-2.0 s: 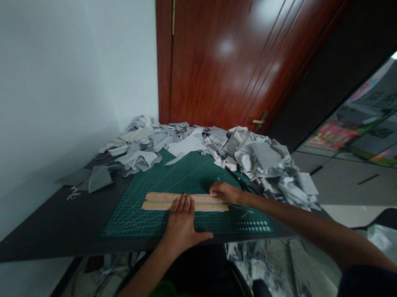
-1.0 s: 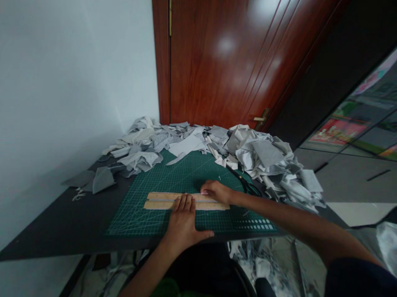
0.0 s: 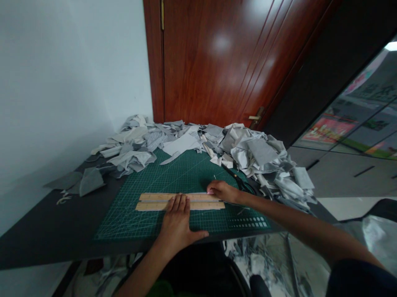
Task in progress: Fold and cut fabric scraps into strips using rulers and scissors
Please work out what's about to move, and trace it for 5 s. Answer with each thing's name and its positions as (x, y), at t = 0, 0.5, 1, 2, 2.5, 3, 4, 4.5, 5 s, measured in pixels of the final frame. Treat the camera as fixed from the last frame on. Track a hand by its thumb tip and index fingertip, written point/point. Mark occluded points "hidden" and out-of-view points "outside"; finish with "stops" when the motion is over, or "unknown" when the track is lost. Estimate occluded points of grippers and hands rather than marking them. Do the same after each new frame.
wooden ruler: (181, 198) (181, 199) (180, 198) (183, 195) (184, 196) (181, 201) (192, 181) stops
wooden ruler: (180, 206) (180, 207) (180, 206) (181, 208) (185, 209) (186, 210) (189, 212) stops
pink tailor's chalk: (210, 193) (190, 193) (214, 194) (213, 168) hidden hidden hidden hidden hidden
left hand: (206, 234)/(190, 198) (206, 234)/(191, 198) (207, 235)/(192, 198) (206, 238)/(190, 198) (209, 243)/(190, 200) (210, 239)/(190, 199) stops
right hand: (210, 191)/(208, 196) (191, 191)/(188, 196) (214, 193)/(213, 199) (212, 163)/(213, 165) (201, 197)/(203, 191) (202, 202)/(206, 202) (202, 209)/(205, 208) (203, 214)/(204, 212) (204, 213)/(205, 212)

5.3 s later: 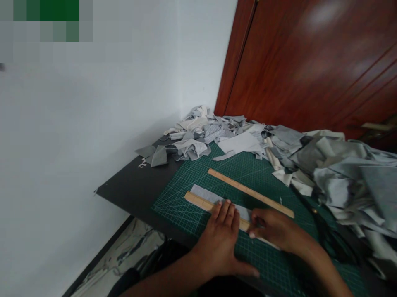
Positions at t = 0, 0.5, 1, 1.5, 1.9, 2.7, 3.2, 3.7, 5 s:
wooden ruler: (230, 219) (228, 214) (230, 209) (261, 177) (265, 186) stops
grey fabric strip: (232, 210) (230, 208) (231, 207) (232, 206) (226, 198) (229, 216) (229, 215) (228, 228) (224, 201)
black scissors: (323, 226) (323, 226) (323, 226) (323, 226) (323, 226) (317, 227) (313, 225) (344, 265) hidden
left hand: (261, 278)/(242, 210) (259, 271)/(246, 232) (253, 262)/(244, 225) (238, 242)/(236, 214) (228, 236)/(241, 215) (222, 276)/(244, 250) (229, 255)/(228, 259) (225, 272)/(236, 263) (225, 248)/(228, 236)
right hand: (253, 232)/(255, 231) (253, 234)/(259, 229) (256, 224)/(264, 229) (272, 191)/(277, 200) (300, 188)/(296, 189) (330, 244)/(327, 234) (318, 246)/(315, 232) outside/(351, 271) unknown

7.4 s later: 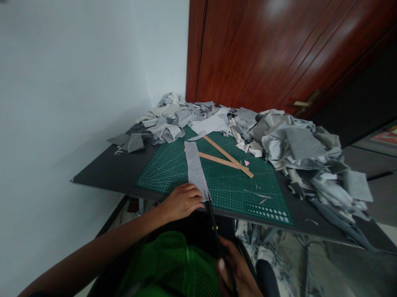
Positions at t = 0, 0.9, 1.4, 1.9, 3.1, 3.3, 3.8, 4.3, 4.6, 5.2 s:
black scissors: (216, 236) (216, 236) (216, 237) (217, 236) (217, 227) stops
left hand: (203, 205)/(203, 203) (204, 205)/(202, 203) (203, 205)/(202, 203) (203, 206)/(203, 203) (203, 206)/(202, 210) (201, 205)/(202, 211) (204, 207)/(203, 211) (200, 195)/(204, 186) stops
right hand: (220, 257)/(212, 240) (218, 259)/(211, 238) (219, 261)/(211, 238) (219, 261)/(211, 239) (219, 241)/(213, 227) (220, 242)/(214, 228) (216, 238)/(211, 225) (217, 239)/(209, 227) (216, 240)/(211, 227) (216, 242)/(212, 228)

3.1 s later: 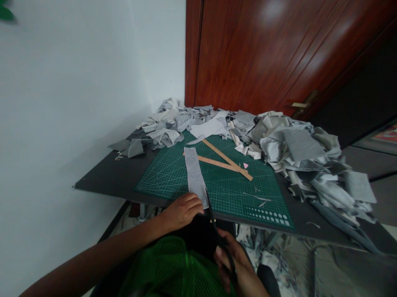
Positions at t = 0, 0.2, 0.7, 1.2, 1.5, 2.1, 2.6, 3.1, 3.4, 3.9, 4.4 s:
left hand: (202, 210)/(201, 214) (200, 209)/(202, 215) (203, 211)/(203, 215) (200, 199)/(203, 190) (200, 200)/(202, 191) (200, 200)/(202, 191) (199, 198)/(202, 191) (198, 197)/(203, 191) (199, 197)/(202, 191) (199, 199)/(202, 192) (201, 218)/(206, 204)
right hand: (217, 246)/(213, 232) (219, 247)/(213, 232) (215, 243)/(210, 230) (215, 244)/(209, 231) (215, 244)/(211, 231) (215, 247)/(212, 233) (214, 249)/(212, 233) (214, 248)/(213, 234) (214, 250)/(213, 233) (215, 252)/(211, 237) (224, 252)/(216, 240)

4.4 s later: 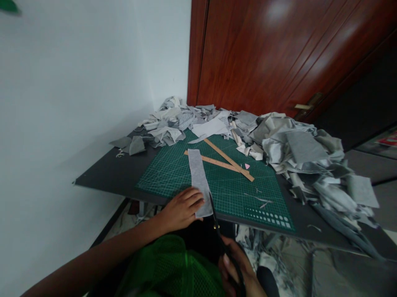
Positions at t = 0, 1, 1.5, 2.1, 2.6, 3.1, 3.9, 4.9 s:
left hand: (201, 217)/(207, 204) (199, 209)/(207, 204) (200, 209)/(205, 204) (201, 211)/(206, 205) (201, 211)/(205, 205) (201, 211)/(206, 205) (202, 211)/(206, 205) (201, 223)/(209, 215)
right hand: (224, 252)/(216, 240) (223, 244)/(216, 231) (216, 241)/(213, 228) (215, 242)/(212, 229) (214, 243)/(211, 231) (213, 244)/(212, 231) (213, 245)/(211, 231) (216, 242)/(212, 230)

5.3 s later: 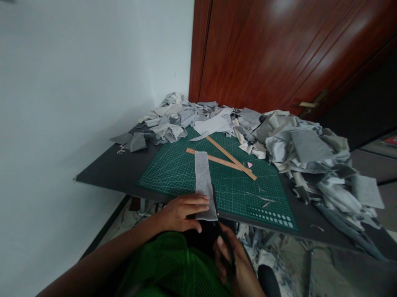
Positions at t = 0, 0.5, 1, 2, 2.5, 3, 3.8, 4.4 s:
left hand: (201, 228)/(210, 209) (203, 197)/(207, 189) stops
right hand: (220, 236)/(216, 224) (219, 238)/(216, 225) (218, 240)/(214, 226) (217, 241)/(215, 226) (217, 243)/(214, 228) (219, 239)/(215, 226) (216, 240)/(214, 225) (224, 244)/(219, 232)

